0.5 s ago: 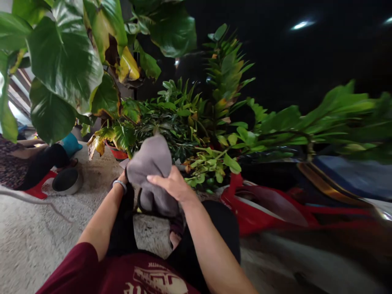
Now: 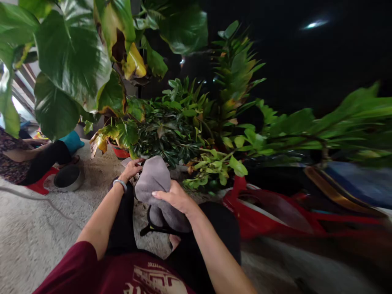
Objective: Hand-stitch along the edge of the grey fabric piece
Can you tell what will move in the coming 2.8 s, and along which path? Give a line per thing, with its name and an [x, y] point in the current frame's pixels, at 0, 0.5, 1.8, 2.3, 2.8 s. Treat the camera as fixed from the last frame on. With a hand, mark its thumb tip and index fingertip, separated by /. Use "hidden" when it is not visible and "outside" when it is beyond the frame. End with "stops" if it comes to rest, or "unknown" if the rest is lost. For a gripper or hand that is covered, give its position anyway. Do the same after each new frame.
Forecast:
grey cloth with yellow and black edge: [159, 194] [155, 189] [161, 200] [158, 199] [168, 183]
right hand: [153, 194]/[151, 185] [148, 186]/[147, 180] [165, 183]/[165, 181] [160, 184]/[161, 182] [170, 173]/[172, 171]

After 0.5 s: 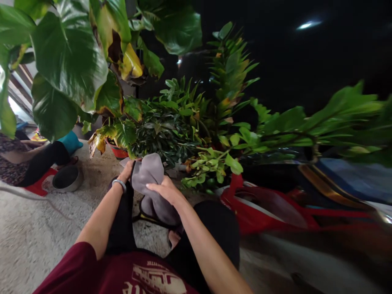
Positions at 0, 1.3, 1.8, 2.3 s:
grey cloth with yellow and black edge: [153, 188] [160, 199] [156, 197] [166, 182]
right hand: [146, 184]/[145, 179] [163, 181]/[163, 179] [158, 183]/[159, 180] [168, 171]/[170, 169]

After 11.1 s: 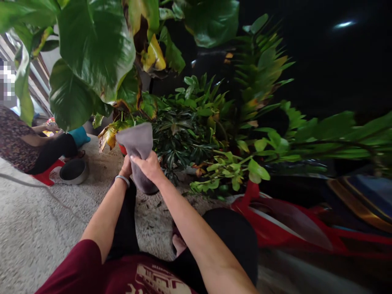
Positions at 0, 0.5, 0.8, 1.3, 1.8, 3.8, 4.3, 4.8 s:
grey cloth with yellow and black edge: [140, 155] [151, 182] [150, 174] [186, 169] [203, 162] [184, 221] [206, 166] [199, 155]
right hand: [131, 156]/[133, 149] [140, 180]/[139, 172] [140, 162]/[142, 157] [184, 159]/[184, 157] [211, 151]/[211, 150] [190, 206]/[189, 204] [211, 163]/[208, 161] [200, 156]/[199, 154]

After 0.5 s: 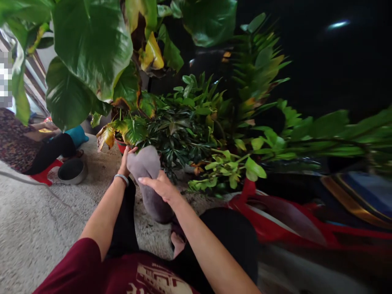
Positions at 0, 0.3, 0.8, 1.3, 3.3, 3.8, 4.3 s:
grey cloth with yellow and black edge: [150, 181] [148, 173] [184, 168] [202, 161] [183, 220] [204, 165] [197, 154]
right hand: [138, 179]/[138, 171] [139, 161]/[141, 157] [183, 158]/[182, 156] [209, 150]/[209, 149] [189, 205]/[188, 203] [209, 162]/[206, 160] [198, 155]/[198, 153]

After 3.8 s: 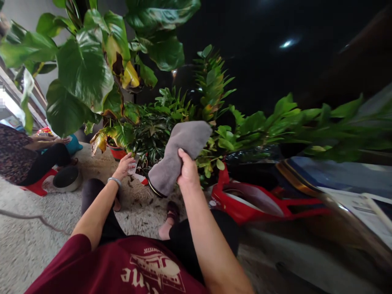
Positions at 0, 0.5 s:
grey cloth with yellow and black edge: [175, 157] [169, 149]
right hand: [176, 154]/[176, 153] [169, 150]/[170, 148]

